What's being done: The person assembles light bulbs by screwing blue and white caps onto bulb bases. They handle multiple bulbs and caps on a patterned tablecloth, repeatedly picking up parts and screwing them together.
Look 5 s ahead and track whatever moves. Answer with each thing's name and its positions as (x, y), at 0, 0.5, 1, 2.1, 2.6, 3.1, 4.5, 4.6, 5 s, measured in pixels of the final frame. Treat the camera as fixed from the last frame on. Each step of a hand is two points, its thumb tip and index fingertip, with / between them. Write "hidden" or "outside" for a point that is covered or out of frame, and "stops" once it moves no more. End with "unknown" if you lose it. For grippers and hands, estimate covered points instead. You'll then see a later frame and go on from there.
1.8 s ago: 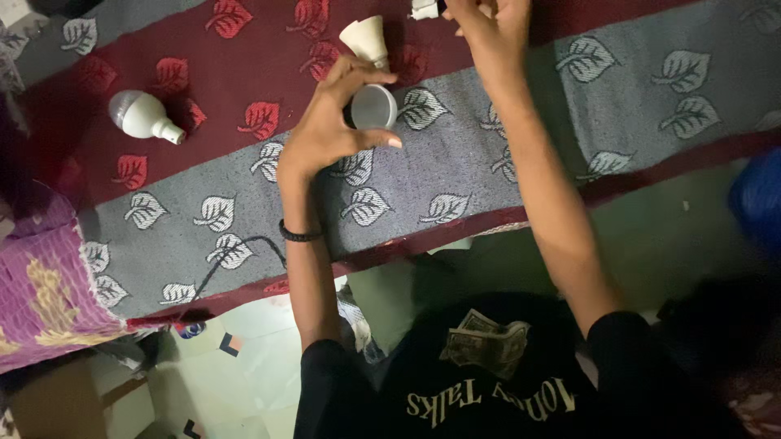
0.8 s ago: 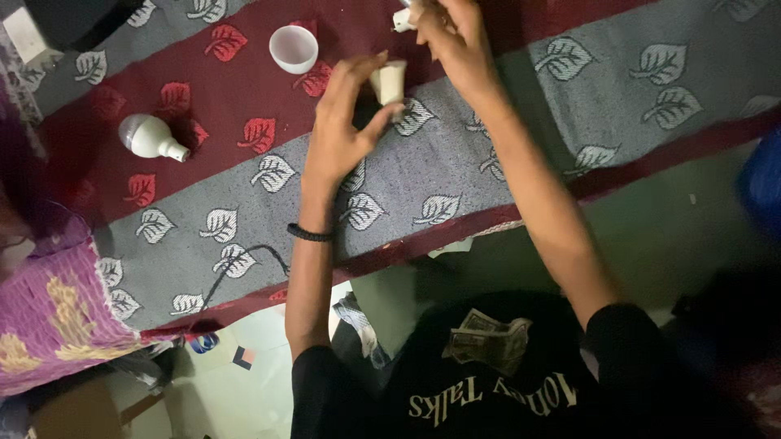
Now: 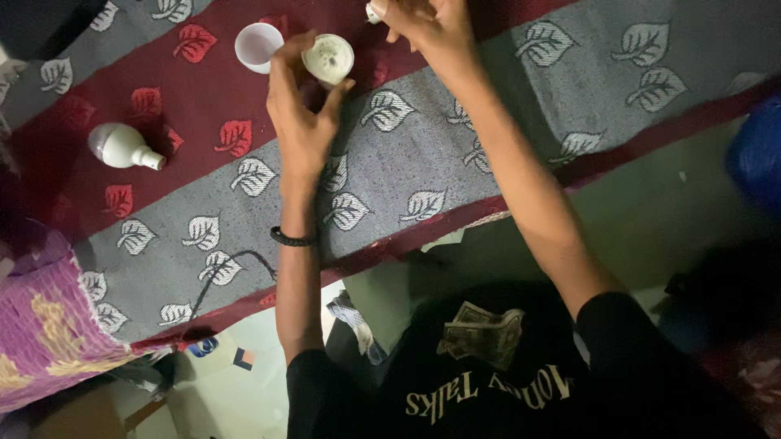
white LED bulb base without dome: (328, 59) (338, 70) stops
small clear bulb with metal screw base: (375, 4) (368, 10) outside hidden hidden hidden hidden hidden (340, 53)
blue round bulb cap: hidden hidden hidden hidden hidden hidden hidden outside (297, 70)
left hand: (350, 79)/(311, 40) (338, 90)/(324, 39) (339, 94)/(324, 40) (317, 64)/(282, 31) (292, 58)/(239, 26) (284, 60)/(236, 29) (291, 68)/(235, 25) (289, 71)/(232, 29) (327, 83)/(264, 34)
right hand: (383, 5)/(380, 3) (368, 29)/(370, 10) (378, 9)/(374, 12) outside/(400, 3) outside/(437, 2) outside unknown

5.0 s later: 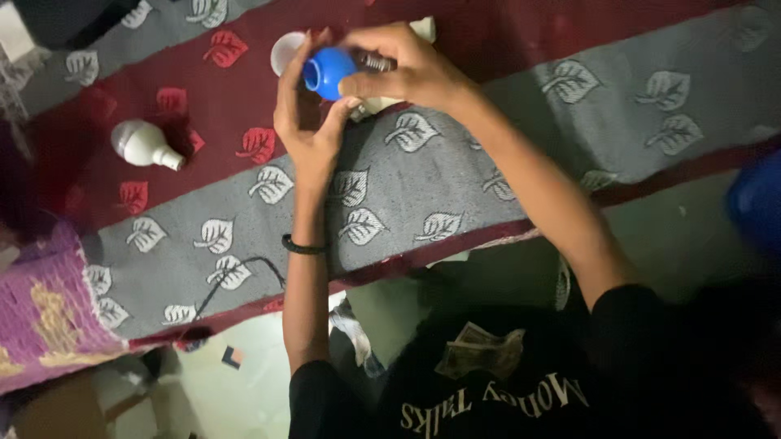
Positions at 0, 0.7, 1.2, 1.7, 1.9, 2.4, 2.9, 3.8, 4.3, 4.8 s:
small clear bulb with metal screw base: (372, 61) (357, 15) (360, 40) (358, 48) (358, 52) (354, 57) (353, 67) (320, 70) (286, 58) (295, 60)
blue round bulb cap: (330, 73) (307, 66) (311, 63) (327, 67) (327, 72) (330, 78) (324, 79) (315, 82) (314, 72) (326, 70)
left hand: (357, 88)/(303, 36) (338, 76)/(274, 45) (338, 82)/(292, 43) (351, 87)/(310, 50) (354, 89)/(312, 58) (351, 87)/(312, 66) (346, 84)/(309, 62) (341, 80)/(315, 59) (308, 71)/(293, 49) (321, 75)/(305, 54)
right hand: (348, 63)/(343, 46) (364, 39)/outside (367, 58)/(353, 28) (359, 74)/(355, 39) (357, 78)/(354, 42) (353, 78)/(351, 46) (348, 82)/(358, 57) (359, 37)/(350, 17) (359, 30)/(351, 4) (354, 48)/(345, 23)

